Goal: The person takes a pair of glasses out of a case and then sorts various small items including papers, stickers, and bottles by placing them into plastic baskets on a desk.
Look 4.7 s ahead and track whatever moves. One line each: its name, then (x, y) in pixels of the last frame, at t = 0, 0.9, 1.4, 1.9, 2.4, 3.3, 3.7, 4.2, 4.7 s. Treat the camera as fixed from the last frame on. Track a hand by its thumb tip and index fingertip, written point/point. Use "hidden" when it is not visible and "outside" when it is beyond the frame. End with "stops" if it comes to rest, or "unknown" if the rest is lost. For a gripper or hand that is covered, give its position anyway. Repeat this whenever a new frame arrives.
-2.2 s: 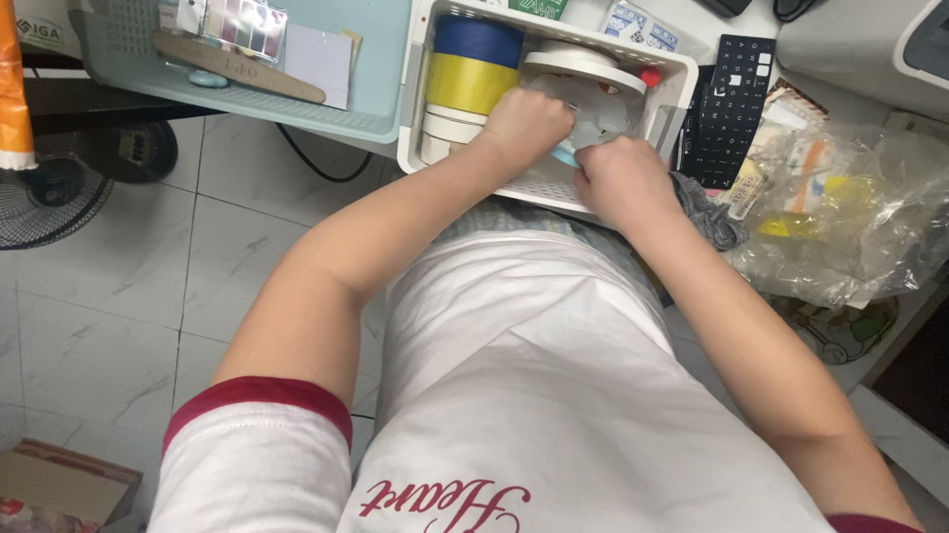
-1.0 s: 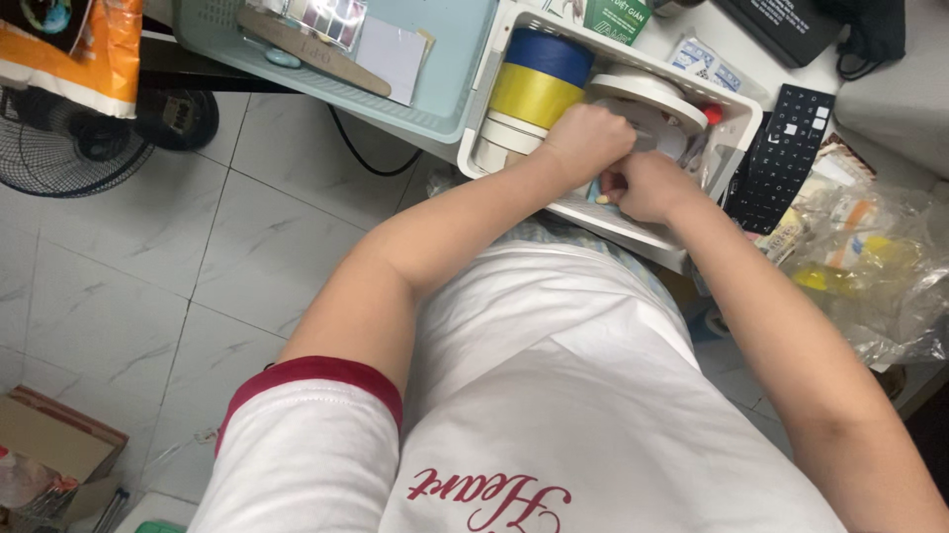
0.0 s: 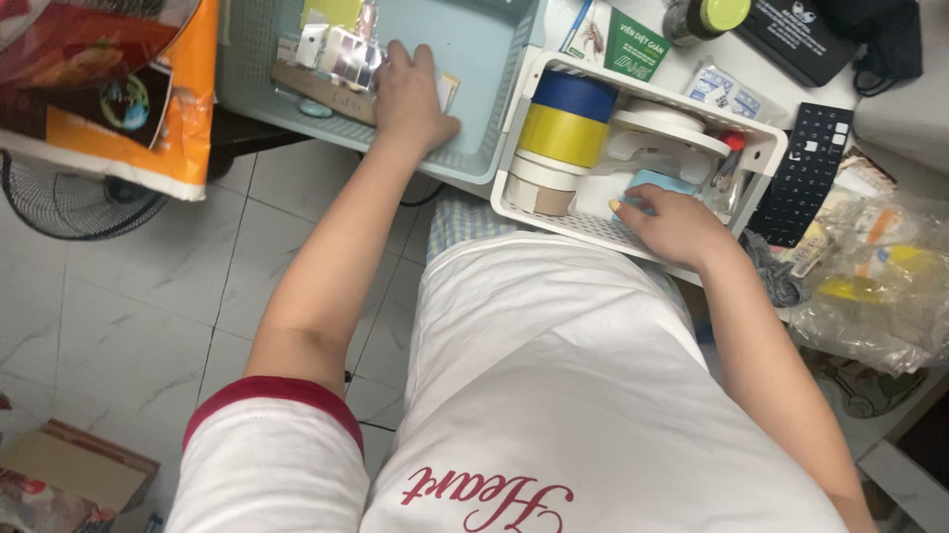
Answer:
white notepad with orange border: (443, 92) (696, 159) (668, 210) (631, 196) (659, 200) stops
pack of dark colored index tabs: (341, 56) (341, 56) (309, 47) (294, 57) (286, 61) (295, 61) (338, 56) stops
clear plastic hook clip: hidden hidden hidden hidden hidden (660, 163) (661, 163) (685, 180) (666, 72)
left hand: (452, 133)/(426, 62) (483, 83)/(483, 37) (393, 103)/(385, 50) (360, 73)/(370, 31) (359, 59)/(363, 47) (380, 72)/(378, 49) (502, 61)/(500, 50) (586, 163)/(587, 152) (569, 152)/(571, 136)
right hand: (617, 211)/(632, 200) (712, 169)/(708, 165) (690, 226)/(688, 255) (634, 217)/(654, 205) (649, 187)/(662, 174) (655, 194)/(663, 181) (661, 187)/(667, 175) (691, 207)/(697, 168) (701, 89)/(709, 44)

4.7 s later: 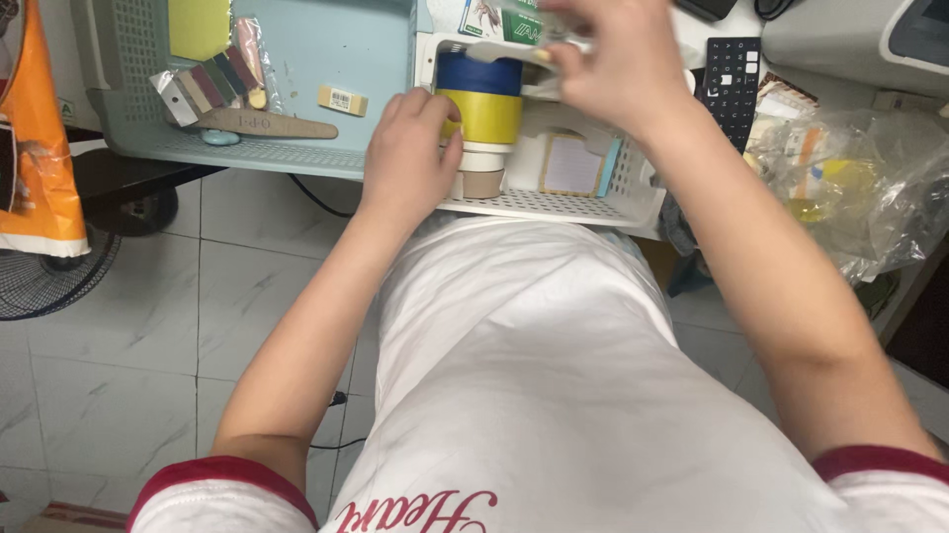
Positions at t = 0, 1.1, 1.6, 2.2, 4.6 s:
clear plastic hook clip: (522, 37) (482, 32) (493, 33) (502, 43) (502, 38)
left hand: (455, 136)/(451, 120) (450, 134)/(464, 96) (486, 68)/outside (511, 80)/outside (555, 113)/(577, 83)
right hand: (562, 46)/outside (484, 61)/outside (602, 158)/(592, 120) (585, 181)/(593, 166) unknown

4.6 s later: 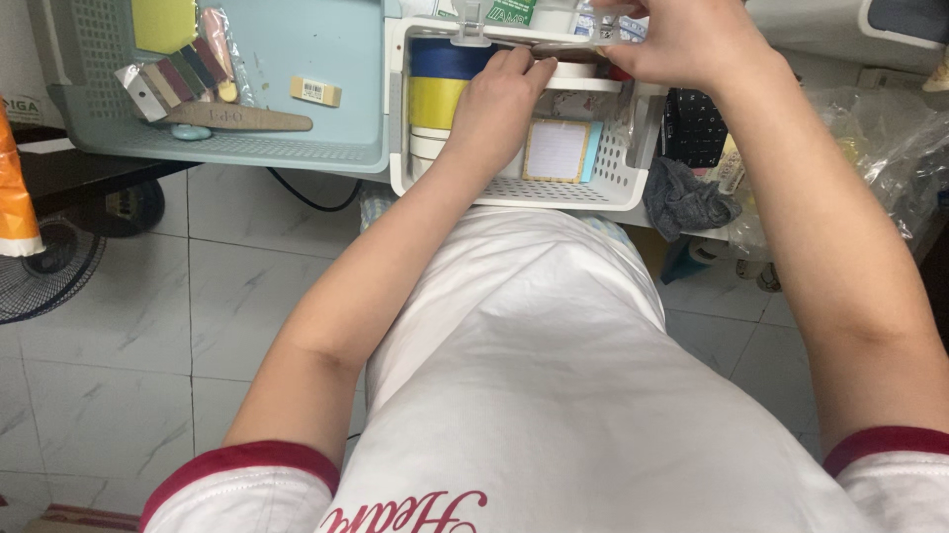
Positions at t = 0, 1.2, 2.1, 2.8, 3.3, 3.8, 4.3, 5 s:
pack of dark colored index tabs: (172, 80) (172, 80) (380, 43) (540, 148) (533, 145) hidden hidden hidden
yellow sticky note pad: (163, 22) (163, 22) (163, 22) (169, 26) (130, 7) (516, 117) (541, 142) (520, 149)
small yellow eraser: (314, 92) (314, 92) (314, 92) (314, 92) (314, 92) (314, 92) (323, 82) (572, 145)
left hand: (528, 92)/(549, 59) (527, 90)/(506, 66) (371, 60)/(360, 59) (216, 49)/(138, 18) (143, 21)/(147, 21) (436, 143)/(442, 134) (316, 91)/(308, 66) (558, 152)/(562, 131)

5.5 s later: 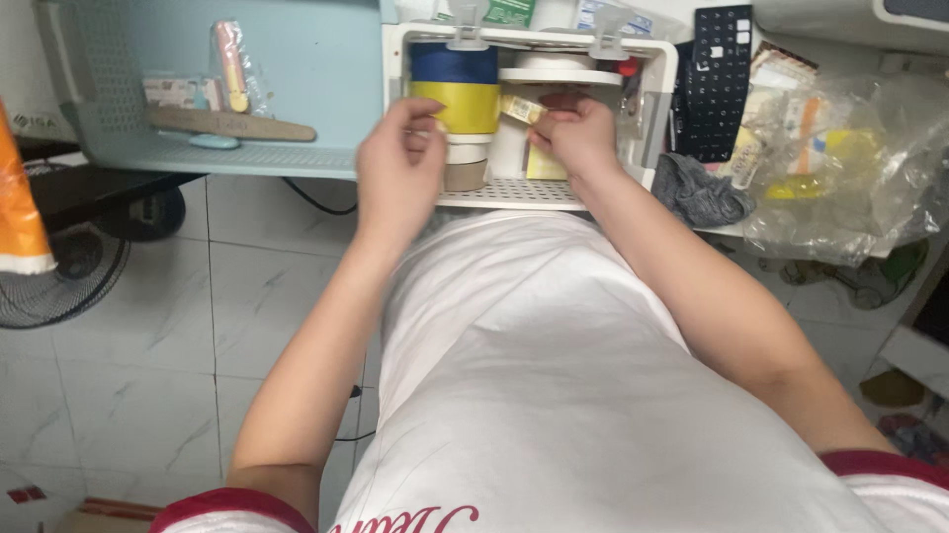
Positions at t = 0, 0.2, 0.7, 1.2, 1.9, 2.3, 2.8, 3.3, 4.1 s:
pink cutter in clear wrapper: (231, 65) (231, 65) (234, 38) (504, 131) (548, 105) (541, 88) stops
pastel sticker pack: (182, 92) (182, 92) (182, 92) (182, 92) (182, 92) (213, 93) (221, 99) (221, 33) (560, 152)
flat wooden stick: (231, 124) (231, 124) (231, 124) (231, 124) (231, 124) (231, 124) (254, 108) (282, 114) (285, 106)
left hand: (437, 132)/(435, 107) (354, 126)/(348, 105) (247, 59)/(210, 41) (489, 137)/(485, 112) (252, 123)/(234, 104) (215, 114)/(187, 77) (234, 123)/(209, 90) (223, 24)/(220, 21) (266, 128)/(255, 93)
right hand: (537, 126)/(539, 109) (540, 116)/(555, 102) (564, 122)/(563, 96) (555, 160)/(551, 124) (571, 124)/(579, 120) (563, 143)/(565, 116) (567, 135)/(565, 114) (579, 117)/(573, 80) (597, 146)/(593, 145)

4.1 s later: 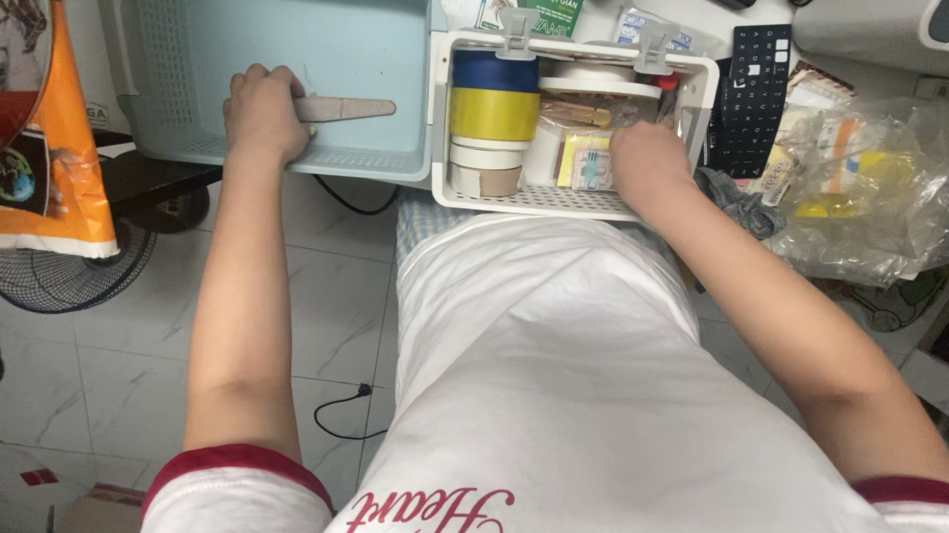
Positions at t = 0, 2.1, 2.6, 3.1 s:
pastel sticker pack: (595, 166) (532, 128) stops
small light blue oval item: (258, 134) (258, 134) (224, 91) (187, 44)
left hand: (304, 128)/(296, 93) outside (248, 66)/(233, 28) (245, 90)/(225, 60)

